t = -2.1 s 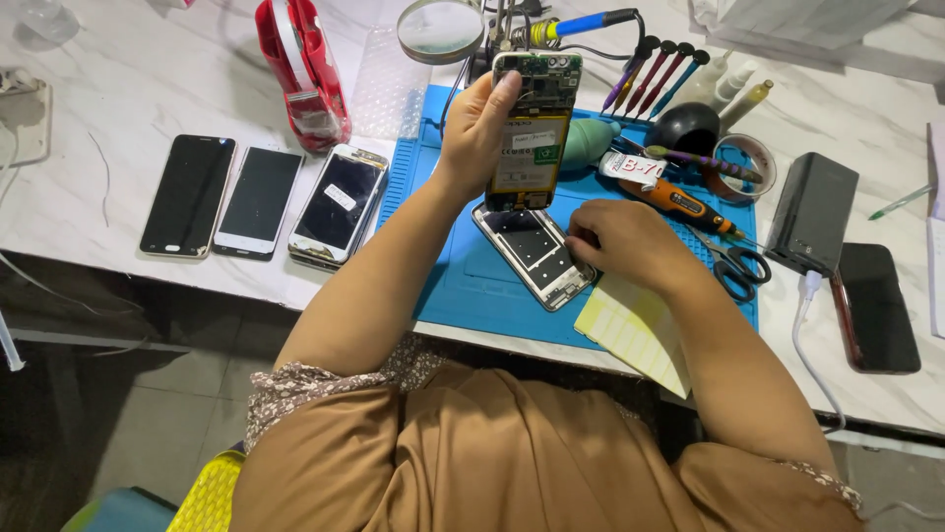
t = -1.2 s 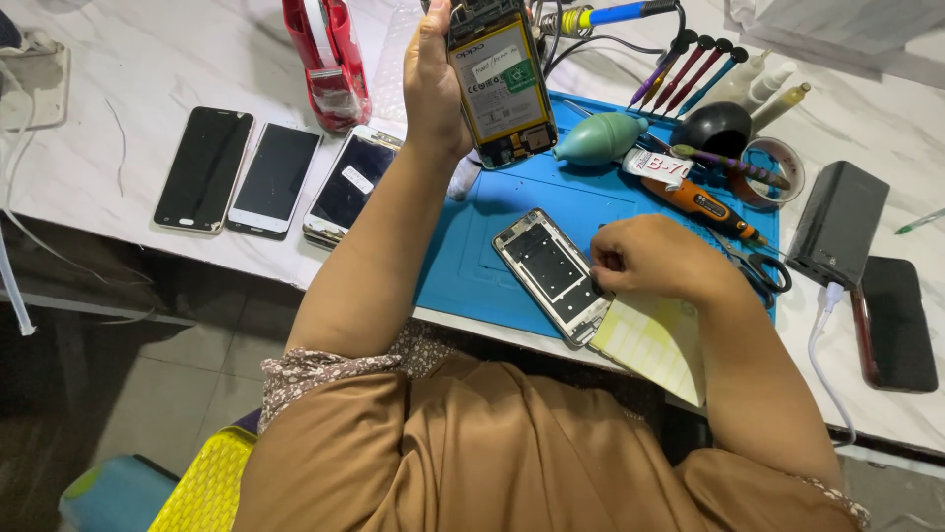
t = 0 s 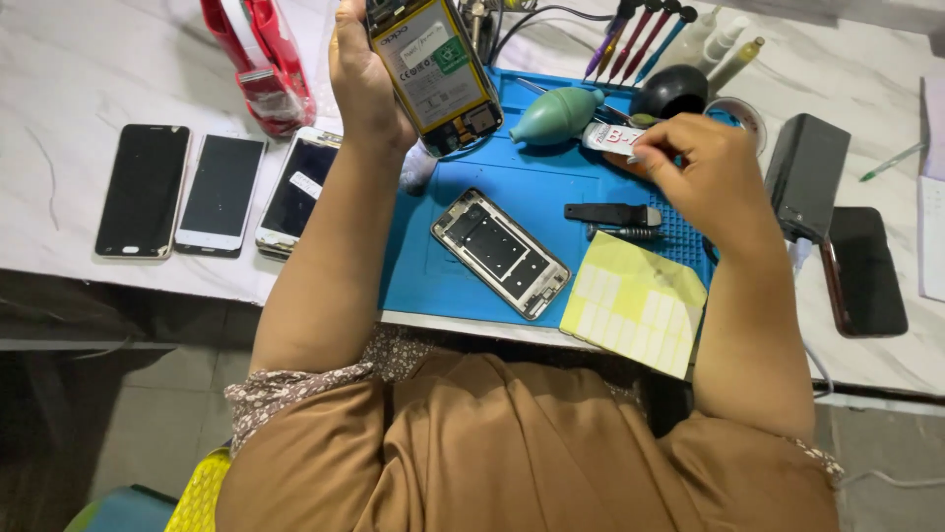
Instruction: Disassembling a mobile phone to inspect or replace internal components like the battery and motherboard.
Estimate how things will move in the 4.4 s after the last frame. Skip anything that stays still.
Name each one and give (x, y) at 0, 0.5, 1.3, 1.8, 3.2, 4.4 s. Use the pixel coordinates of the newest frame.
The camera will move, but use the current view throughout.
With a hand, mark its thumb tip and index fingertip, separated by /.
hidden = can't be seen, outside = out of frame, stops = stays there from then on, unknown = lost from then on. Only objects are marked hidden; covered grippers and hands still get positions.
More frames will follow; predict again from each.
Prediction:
opened white phone with exposed battery: (431, 68) (475, 87) (492, 102) (486, 101) (487, 106) (576, 209)
yellow label sheet: (635, 303) (643, 298) (628, 294) (686, 274) (727, 267) (727, 267)
short black screwdriver: (623, 232) (623, 232) (623, 232) (623, 232) (575, 229) hidden
left hand: (353, 3)/(386, 20) (428, 10)/(464, 22) (458, 30)/(485, 55) (454, 33)/(470, 52) (448, 30)/(470, 55) (598, 169)/(597, 167)
right hand: (638, 150)/(639, 147) (639, 245)/(635, 232) (610, 367)/(601, 285) (724, 305)/(699, 265) (595, 242)/(587, 221) (565, 259)/(564, 257)

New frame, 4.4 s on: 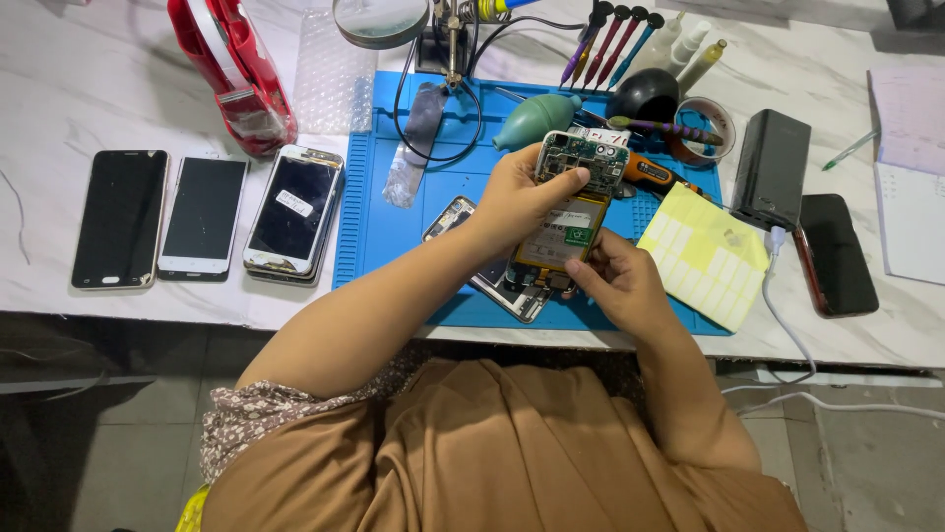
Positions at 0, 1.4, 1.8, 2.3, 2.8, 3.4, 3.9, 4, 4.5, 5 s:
opened white phone with exposed battery: (569, 211) (580, 249) (587, 268) (593, 277) (596, 271) (597, 272) (602, 272) (616, 267) (656, 248) (654, 248)
shiny silver strip: (415, 143) (415, 143) (415, 143) (417, 140) (419, 137) (419, 129) (383, 73) (386, 77) (405, 112) (405, 112)
left hand: (588, 171)/(586, 169) (598, 190)/(607, 204) (605, 225)/(614, 231) (488, 133)/(486, 136) (437, 166)/(382, 133) (443, 146)/(393, 124) (371, 84)/(358, 73) (390, 95)/(372, 107) (483, 212)/(483, 196) (461, 194)/(475, 209)
right hand: (561, 260)/(560, 259) (620, 238)/(596, 251) (627, 240)/(605, 254) (631, 239)/(608, 252) (639, 241)/(613, 256) (637, 244)/(615, 268) (646, 245)/(618, 265) (664, 241)/(630, 242) (713, 222)/(676, 211) (711, 222)/(673, 210)

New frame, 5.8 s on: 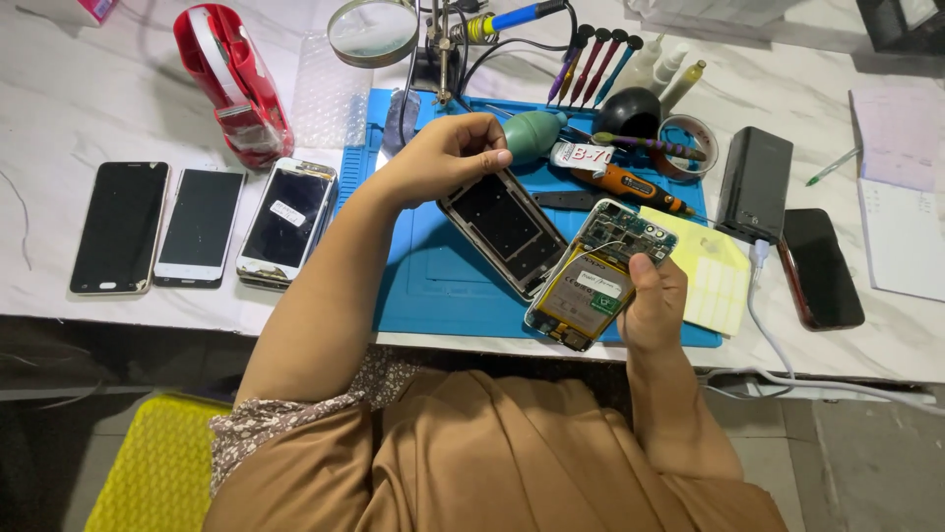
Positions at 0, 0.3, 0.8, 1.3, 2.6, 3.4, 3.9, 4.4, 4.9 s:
opened white phone with exposed battery: (598, 276) (597, 280) (600, 289) (600, 289) (599, 289) (760, 322) (676, 249) (618, 176) (569, 152)
rose-gold phone back cover: (503, 228) (501, 230) (511, 229) (513, 228) (515, 228) (522, 227) (509, 242) (511, 254) (511, 254)
left hand: (515, 161)/(502, 162) (512, 158)/(499, 168) (510, 149)/(498, 162) (512, 149)/(500, 162) (513, 153)/(504, 163) (513, 156)/(508, 163) (498, 172)/(497, 169) (556, 183)/(578, 159) (574, 211)/(584, 141)
right hand: (639, 262)/(623, 244) (637, 262)/(621, 242) (636, 274)/(618, 258) (638, 275)/(619, 264) (649, 252)/(613, 262) (724, 279)/(736, 294) (745, 195)/(696, 227) (675, 114)/(632, 148) (598, 130)/(629, 73)

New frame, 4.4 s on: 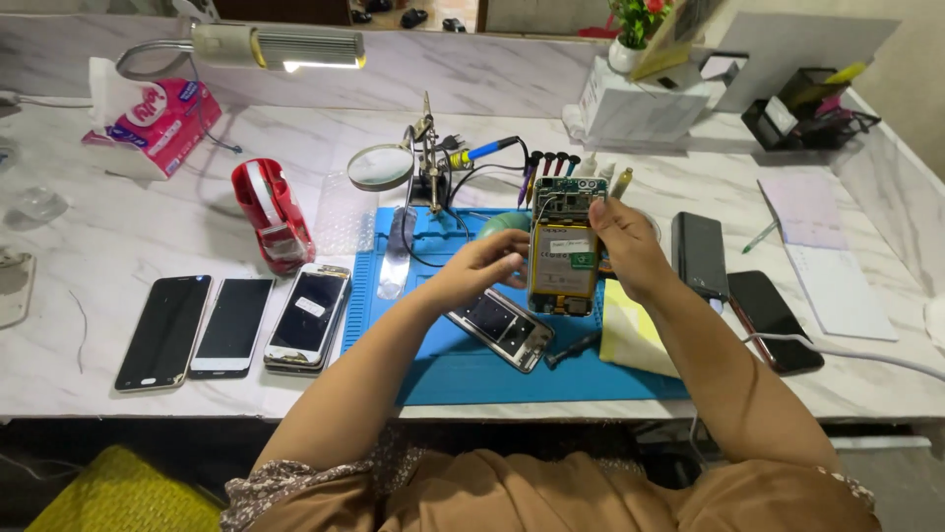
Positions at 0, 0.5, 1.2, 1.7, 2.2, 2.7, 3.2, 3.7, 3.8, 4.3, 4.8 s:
opened white phone with exposed battery: (567, 247) (531, 236) (546, 232) (537, 223) (535, 234) (520, 229) (439, 202) (429, 197) (431, 198) (422, 197) (409, 198)
rose-gold phone back cover: (499, 325) (499, 325) (499, 325) (499, 325) (499, 325) (499, 325) (499, 325) (481, 321) (482, 322) (498, 283) (514, 286)
small green circuit board: hidden hidden hidden hidden hidden hidden (508, 282) (486, 274) stops
left hand: (523, 258)/(539, 240) (541, 279)/(542, 228) (538, 281)/(513, 203) (525, 271)/(500, 195) (498, 237)/(508, 213) (476, 233)/(488, 205) (444, 197)/(468, 201) (431, 196)/(459, 200) (437, 201)/(460, 200) (425, 193)/(451, 203) (415, 192)/(438, 196)
right hand: (596, 200)/(574, 227) (549, 218)/(564, 179) (553, 245)/(544, 229) (555, 247)/(557, 206) (570, 212)/(567, 200) (572, 212)/(562, 205) (521, 289)/(528, 268) (490, 349)/(486, 317) (486, 368)/(492, 326) (529, 280)/(512, 273) (538, 265)/(524, 269)

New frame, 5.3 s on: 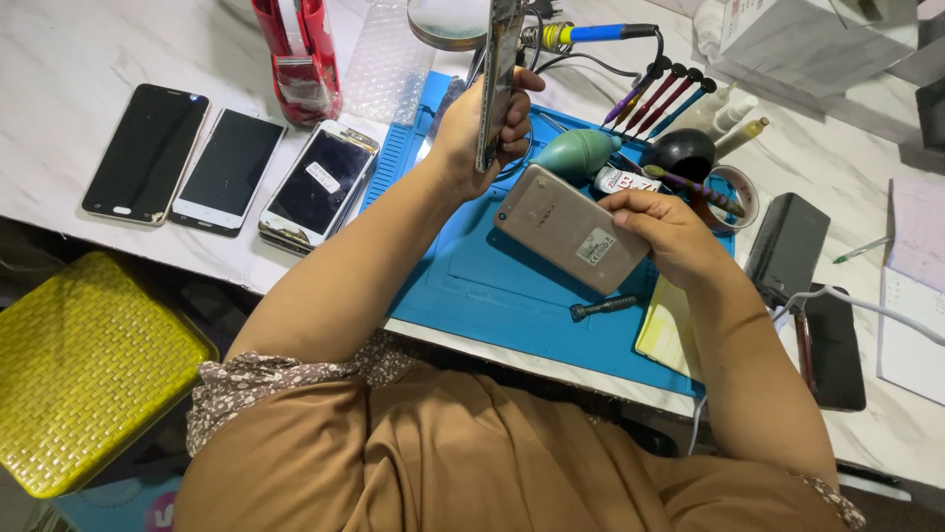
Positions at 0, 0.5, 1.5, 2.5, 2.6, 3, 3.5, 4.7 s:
rose-gold phone back cover: (571, 229) (569, 241) (564, 252) (560, 254) (558, 256) (556, 256) (556, 256) (498, 277)
right hand: (615, 216)/(595, 214) (608, 224)/(589, 221) (609, 232)/(587, 232) (605, 235)/(584, 236) (599, 237)/(582, 238) (598, 238)/(578, 239) (597, 239)/(587, 242) (514, 324)/(531, 322)

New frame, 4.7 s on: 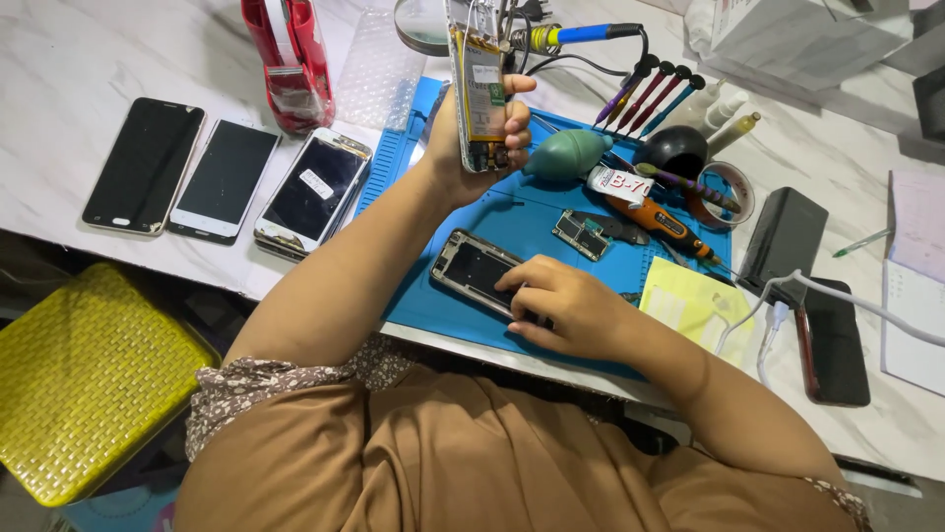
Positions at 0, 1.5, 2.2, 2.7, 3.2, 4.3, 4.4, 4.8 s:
opened white phone with exposed battery: (478, 80) (594, 131) (597, 127) (590, 123) (593, 132) stops
left hand: (483, 72)/(530, 87) (559, 117)/(583, 117) (555, 118)/(581, 123) (548, 113)/(578, 112) (554, 123)/(580, 117) stops
right hand: (509, 325)/(526, 323) (580, 210)/(568, 209) (587, 208)/(577, 206) (614, 197)/(594, 201) (635, 190)/(602, 203) (633, 194)/(605, 205) stops

